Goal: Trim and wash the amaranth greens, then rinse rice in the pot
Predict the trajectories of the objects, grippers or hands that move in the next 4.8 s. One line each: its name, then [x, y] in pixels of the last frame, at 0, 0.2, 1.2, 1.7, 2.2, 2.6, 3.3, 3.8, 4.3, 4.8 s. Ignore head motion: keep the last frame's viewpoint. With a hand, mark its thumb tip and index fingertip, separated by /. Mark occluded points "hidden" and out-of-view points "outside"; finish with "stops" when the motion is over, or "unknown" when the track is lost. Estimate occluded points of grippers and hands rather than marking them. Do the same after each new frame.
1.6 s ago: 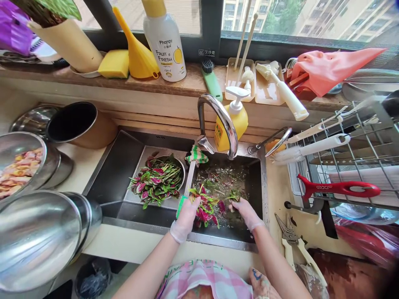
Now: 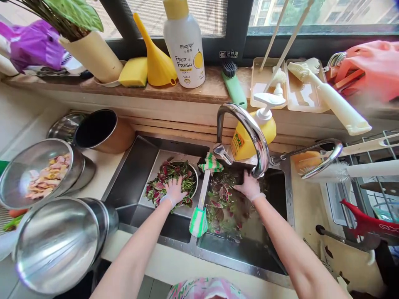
bunch of amaranth greens: hidden hidden hidden hidden hidden [231, 218] [239, 217] [233, 216] [234, 227] [240, 239]
left hand: [185, 192]/[180, 178] [183, 191]/[180, 178] [222, 220]/[225, 210] [232, 251]/[234, 239] [228, 248]/[230, 238] [223, 205]/[209, 195] [229, 211]/[226, 207] [237, 222]/[233, 215] [232, 228]/[234, 218] [233, 241]/[239, 233]
right hand: [234, 188]/[243, 172] [220, 192]/[226, 178] [254, 207]/[258, 201] [233, 227]/[230, 211] [251, 211]/[251, 207] [232, 240]/[229, 234] [250, 215]/[249, 214] [238, 243]/[233, 219] [248, 227]/[242, 218] [257, 227]/[252, 228]

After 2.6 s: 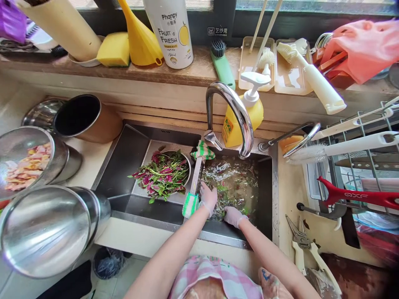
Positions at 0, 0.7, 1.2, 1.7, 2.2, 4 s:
bunch of amaranth greens: [223, 202] [230, 200] [223, 198] [224, 208] [229, 218] [158, 172]
left hand: [215, 190]/[202, 182] [220, 195]/[218, 192] [228, 203]/[224, 198] [223, 209]/[225, 201] [223, 220]/[229, 213] [165, 181]/[160, 167]
right hand: [223, 221]/[221, 216] [240, 198]/[240, 197] [227, 221]/[224, 201] [237, 207]/[232, 200] [245, 206]/[241, 208] [235, 204]/[233, 202]

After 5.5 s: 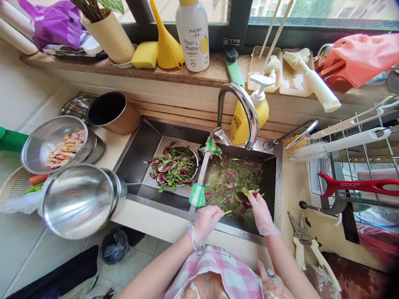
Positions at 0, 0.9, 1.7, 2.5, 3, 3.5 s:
amaranth sprig: [246, 197] [179, 176] hidden hidden hidden hidden
small bunch of amaranth leaves: hidden hidden [217, 184] [221, 181] [224, 178] [178, 163]
green stem piece: [227, 213] [166, 227] [183, 227] hidden hidden hidden
left hand: [221, 212]/[222, 217] [162, 230]/[163, 237] [180, 230]/[181, 233] unknown
right hand: [247, 193]/[246, 194] [190, 179]/[189, 173] [225, 192]/[223, 187] unknown

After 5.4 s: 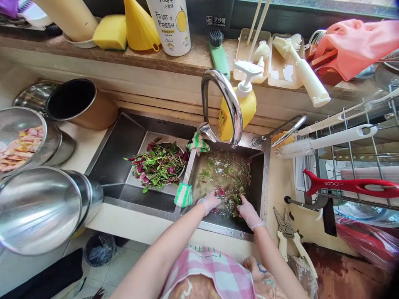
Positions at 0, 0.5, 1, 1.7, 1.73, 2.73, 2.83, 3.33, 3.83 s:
bunch of amaranth greens: [227, 199] [223, 194] [218, 199] [158, 158] [160, 161] hidden hidden hidden hidden
bunch of amaranth greens: hidden hidden hidden hidden hidden [222, 201] [220, 200] [203, 195] [212, 196]
left hand: [222, 202]/[221, 195] [226, 194]/[226, 195] [214, 190]/[215, 187] [156, 161]/[159, 156] [158, 163]/[159, 157] [220, 206]/[218, 211] [216, 200]/[215, 206] [198, 187]/[200, 190] unknown
right hand: [236, 207]/[237, 196] [225, 212]/[221, 196] [239, 207]/[235, 199] [234, 188]/[233, 191] [234, 189]/[233, 192] [236, 192]/[232, 195] [242, 184]/[237, 184] [235, 204]/[233, 198] [233, 200]/[230, 196]

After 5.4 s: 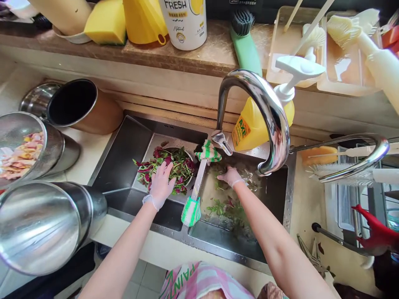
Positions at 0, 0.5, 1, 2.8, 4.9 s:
bunch of amaranth greens: hidden [232, 202] [227, 211] hidden hidden
left hand: [173, 177]/[172, 165] [172, 187]/[170, 172] [230, 234]/[225, 202] [214, 215]/[218, 206] [217, 232]/[222, 223]
right hand: [219, 179]/[224, 168] [250, 191]/[246, 187] [245, 207]/[223, 206] [224, 206]/[224, 205] [244, 219]/[243, 221]

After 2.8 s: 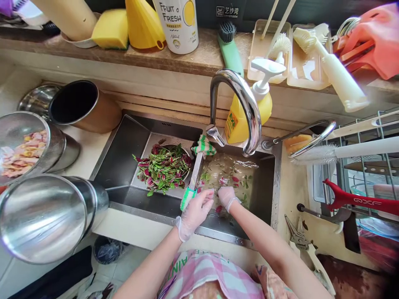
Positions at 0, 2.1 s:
left hand: [211, 201]/[215, 193] [214, 216]/[218, 208]
right hand: [220, 196]/[221, 196] [238, 206]/[238, 208]

